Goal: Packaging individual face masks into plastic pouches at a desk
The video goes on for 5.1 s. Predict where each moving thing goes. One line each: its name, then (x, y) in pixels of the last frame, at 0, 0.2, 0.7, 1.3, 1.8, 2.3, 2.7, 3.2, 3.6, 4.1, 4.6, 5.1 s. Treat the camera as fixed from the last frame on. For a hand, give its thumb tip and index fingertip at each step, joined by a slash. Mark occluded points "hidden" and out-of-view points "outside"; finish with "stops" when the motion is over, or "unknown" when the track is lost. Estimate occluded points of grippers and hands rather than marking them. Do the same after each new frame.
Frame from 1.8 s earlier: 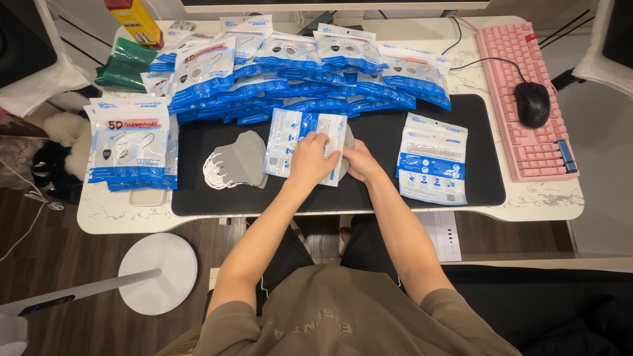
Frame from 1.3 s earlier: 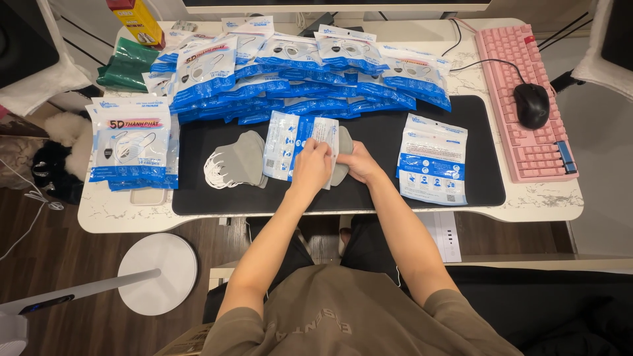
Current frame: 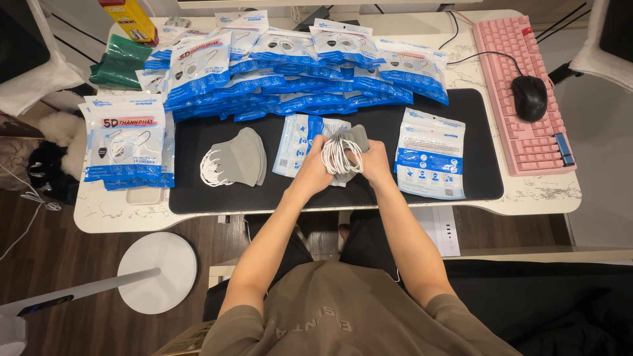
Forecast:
blue and white plastic pouch: (311, 146) (312, 146) (313, 144) (322, 146) (322, 154) (327, 152) (328, 149) (337, 158) (336, 171) (332, 163) stops
left hand: (336, 158)/(340, 149) (333, 157)/(343, 133) (336, 158)/(346, 133) (336, 164)/(346, 137) (337, 168)/(350, 144) (333, 164)/(345, 143) (337, 164)/(349, 143) (362, 177)/(381, 162) (345, 160)/(335, 117) (321, 143)/(315, 145) (314, 144)/(312, 139) (311, 143)/(308, 138)
right hand: (344, 155)/(348, 154) (343, 149)/(349, 155) (340, 147)/(348, 158) (347, 155)/(344, 158) (348, 153)/(351, 165) (355, 148)/(351, 163) (349, 147)/(349, 160) (361, 154)/(359, 162) (334, 169)/(337, 156) (351, 151)/(358, 131) (341, 148)/(349, 136) (345, 139)/(345, 138)

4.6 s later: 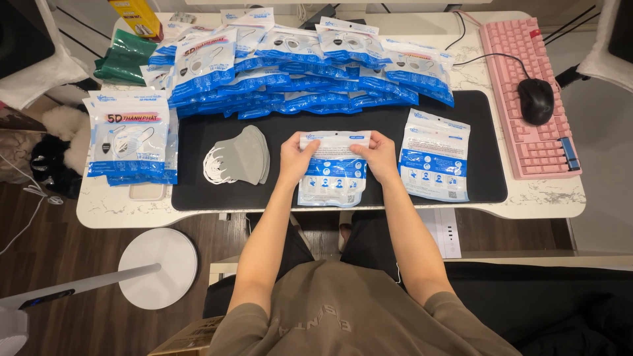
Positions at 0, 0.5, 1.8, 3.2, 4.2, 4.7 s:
left hand: (318, 143)/(316, 139) (315, 142)/(312, 137) (312, 140)/(314, 146) stops
right hand: (345, 148)/(353, 136) (349, 138)/(349, 138) (353, 138)/(353, 143) (337, 147)/(339, 147) (326, 146)/(331, 149) (319, 144)/(323, 145)

